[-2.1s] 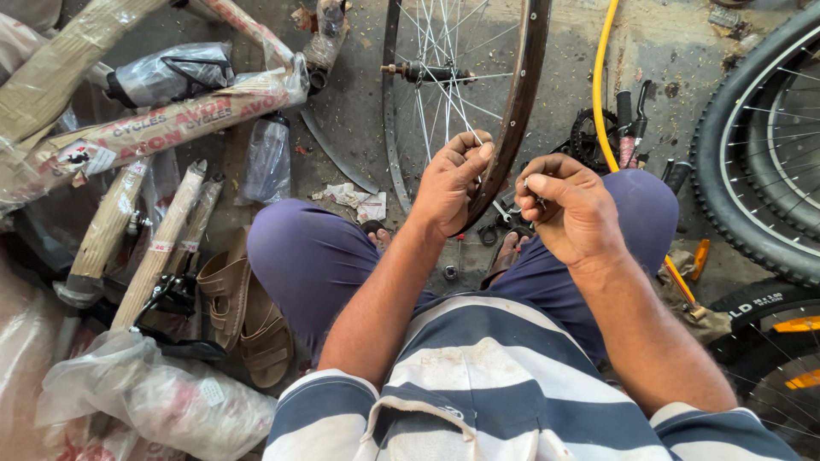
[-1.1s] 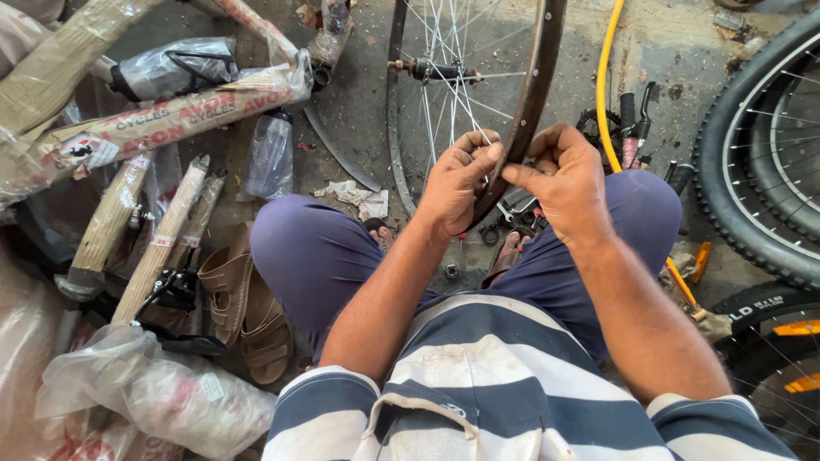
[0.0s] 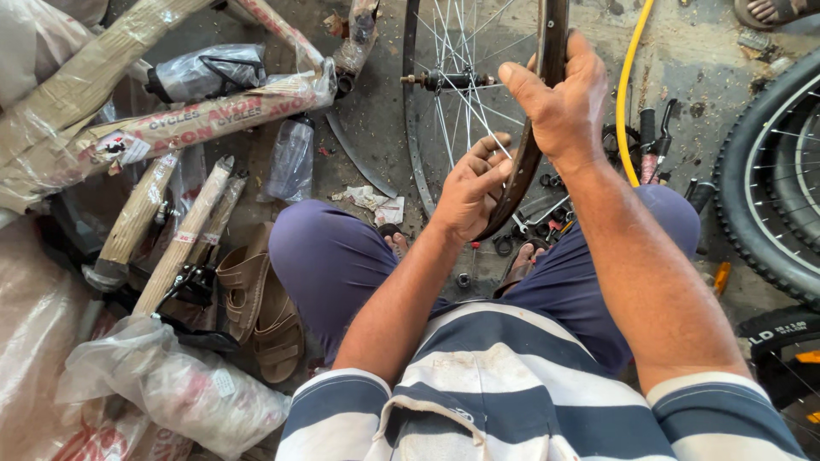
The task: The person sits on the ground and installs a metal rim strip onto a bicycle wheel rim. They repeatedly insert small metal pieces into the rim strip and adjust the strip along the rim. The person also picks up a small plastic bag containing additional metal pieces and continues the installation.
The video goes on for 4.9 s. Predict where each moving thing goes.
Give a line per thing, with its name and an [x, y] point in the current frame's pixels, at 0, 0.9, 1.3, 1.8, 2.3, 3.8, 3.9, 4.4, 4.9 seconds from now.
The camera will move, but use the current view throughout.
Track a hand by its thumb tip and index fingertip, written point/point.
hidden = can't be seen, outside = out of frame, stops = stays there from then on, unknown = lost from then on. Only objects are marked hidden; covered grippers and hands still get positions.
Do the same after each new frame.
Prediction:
spoked bicycle wheel without tyre: [477, 83] [475, 79] [480, 73] [484, 68] [484, 63] [470, 45] [472, 44] [468, 50] [465, 47]
left hand: [507, 162]/[508, 140] [515, 152]/[517, 144] [521, 156]/[523, 141] [533, 130]/[530, 142] [440, 96]/[434, 92] [473, 127]/[462, 136] [472, 125]/[461, 135] [477, 140]/[471, 139] [486, 162]/[486, 153]
right hand: [508, 70]/[536, 70] [509, 66]/[537, 65] [519, 61]/[550, 58] [529, 55]/[561, 49] [531, 52]/[562, 47] [510, 27]/[533, 22] [512, 26]/[535, 20] [509, 15]/[524, 6] [514, 7]/[528, 1]

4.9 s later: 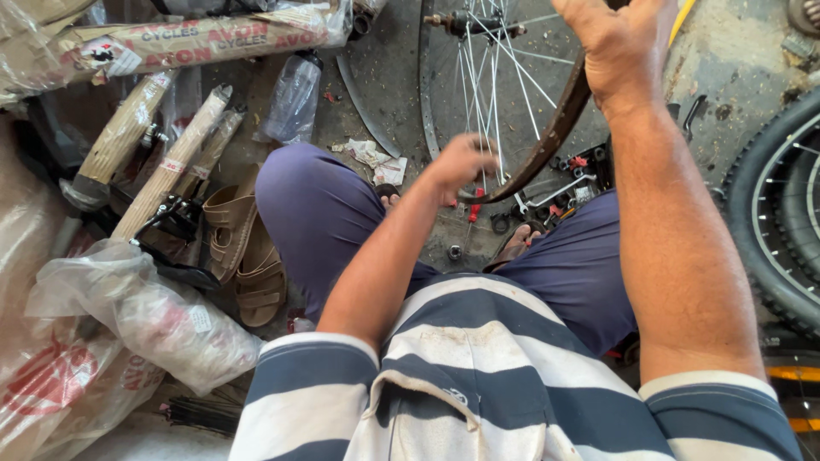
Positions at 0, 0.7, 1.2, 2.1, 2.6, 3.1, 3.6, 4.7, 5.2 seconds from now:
spoked bicycle wheel without tyre: [502, 33] [504, 25] [492, 22] [478, 31] [479, 28] [481, 29] stops
handful of small metal spoke nipples: hidden hidden hidden [538, 177] [549, 190] [565, 183] hidden hidden hidden
left hand: [499, 157]/[500, 148] [471, 148]/[465, 127] [494, 139]/[477, 116] [508, 97]/[515, 96] [511, 94]/[514, 90] [517, 92]/[520, 90] [518, 93]/[522, 92] [517, 101]/[516, 82] [516, 98]/[512, 84]
right hand: outside outside outside [549, 169]/[544, 163] [553, 173]/[562, 171] [568, 160]/[567, 150] [543, 115]/[548, 106] [537, 120]/[556, 85] [540, 151]/[544, 152]

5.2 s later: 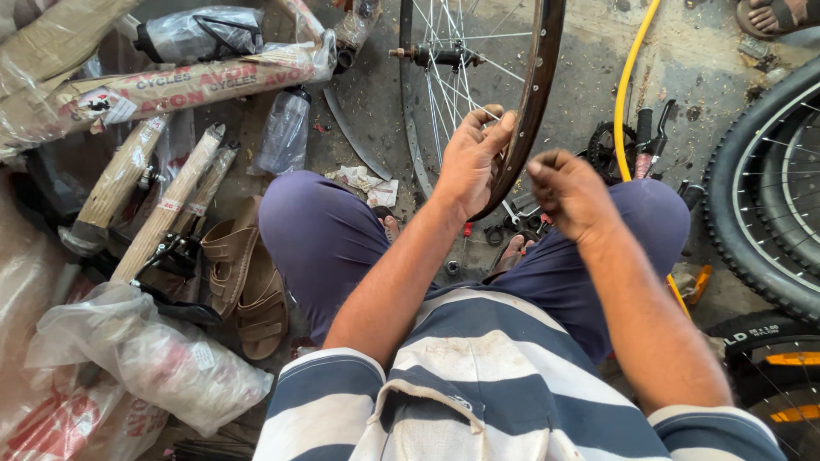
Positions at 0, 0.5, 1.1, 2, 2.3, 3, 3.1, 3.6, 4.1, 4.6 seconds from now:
handful of small metal spoke nipples: hidden [529, 204] hidden hidden hidden hidden hidden [549, 155] hidden hidden
left hand: [505, 118]/[500, 105] [504, 121]/[497, 104] [510, 119]/[502, 105] [504, 125]/[497, 112] [502, 121]/[496, 122] [502, 147]/[504, 144] [501, 136]/[503, 130] [510, 120]/[513, 112] [513, 114]/[514, 106] [508, 124]/[509, 112]
right hand: [532, 165]/[536, 165] [530, 189]/[528, 187] outside outside unknown

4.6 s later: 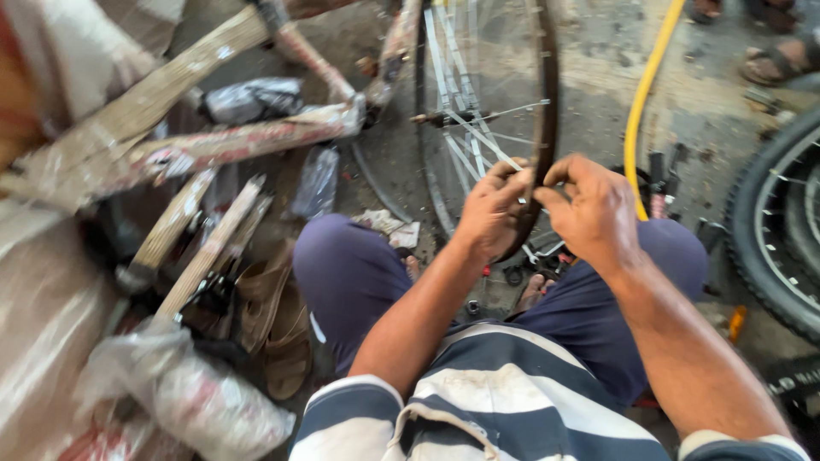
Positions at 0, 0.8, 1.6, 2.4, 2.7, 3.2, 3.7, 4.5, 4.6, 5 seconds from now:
spoked bicycle wheel without tyre: [484, 118] [478, 110] [477, 110] [485, 119] [488, 120] [485, 120] [478, 123] [466, 123] stops
left hand: [525, 175]/[526, 165] [505, 165]/[505, 156] [507, 163]/[509, 153] [520, 167]/[521, 159] [522, 166]/[523, 160] [504, 146]/[505, 156] [452, 152]/[440, 142] [447, 155]/[441, 158] [452, 158]/[448, 161] [448, 150]/[451, 160]
right hand: [540, 192]/[554, 181] [495, 66]/[521, 77] [498, 60]/[527, 72] [516, 64]/[541, 75] [519, 69]/[544, 77] [533, 67]/[556, 79] [528, 78]/[550, 82] [508, 84]/[534, 89] [502, 80]/[528, 84] [522, 62]/[548, 85]

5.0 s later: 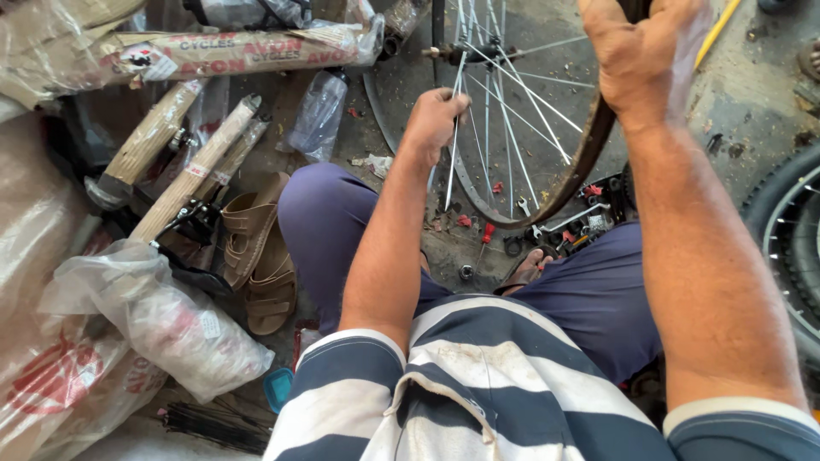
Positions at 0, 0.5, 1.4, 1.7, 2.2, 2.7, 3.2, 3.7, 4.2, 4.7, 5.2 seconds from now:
spoked bicycle wheel without tyre: [510, 58] [518, 59] [512, 58] [515, 57] [515, 62] [521, 63] [531, 64] [534, 75] [522, 69] stops
left hand: [470, 95]/[470, 106] [483, 93]/[471, 96] [478, 132]/[471, 120] [504, 150]/[494, 162] [490, 149]/[477, 143] [535, 154]/[536, 156] [551, 174]/[553, 165] [561, 144]/[560, 142] [547, 137]/[545, 132] stops
right hand: outside/[612, 32] [586, 8]/[610, 33] [583, 0]/[609, 11] [593, 5]/[615, 18] outside/[620, 20] outside/[643, 16] outside/[655, 8] [612, 216]/[608, 205] [582, 218]/[573, 208] [583, 209]/[564, 201] [578, 209]/[561, 206]

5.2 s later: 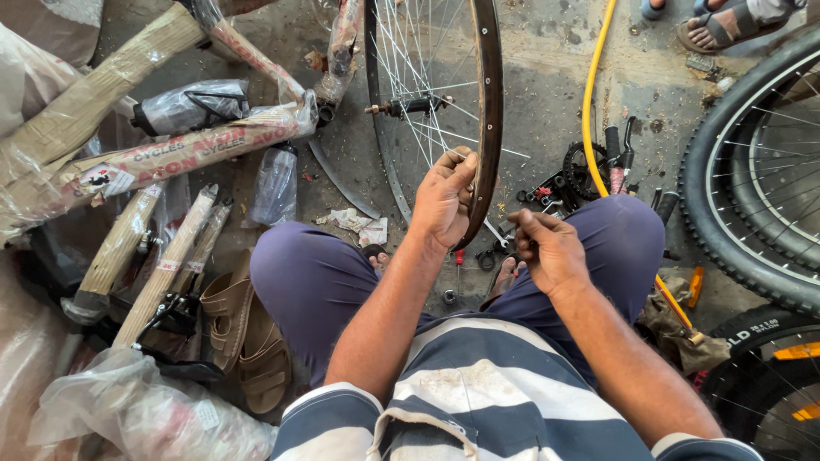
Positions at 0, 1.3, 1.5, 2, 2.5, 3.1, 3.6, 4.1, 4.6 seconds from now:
spoked bicycle wheel without tyre: [433, 105] [432, 114] [438, 155] [433, 120] [432, 107] [428, 114] [425, 117] [415, 127] [423, 120]
handful of small metal spoke nipples: [530, 243] [545, 236] [547, 235] [519, 231] hidden hidden hidden hidden hidden
left hand: [469, 157]/[468, 155] [470, 154]/[475, 152] [466, 159]/[468, 156] [469, 161]/[469, 158] [468, 158]/[469, 152] [455, 164]/[453, 152] [447, 186]/[440, 172] [450, 229]/[440, 213] [451, 227]/[441, 210]
right hand: [525, 214]/[511, 215] [547, 193]/[535, 176] [546, 208]/[536, 202] [525, 218]/[521, 211] [491, 173]/[490, 162] [477, 173]/[498, 155] [469, 221]/[471, 214] [438, 208]/[442, 211] [441, 207]/[438, 211]

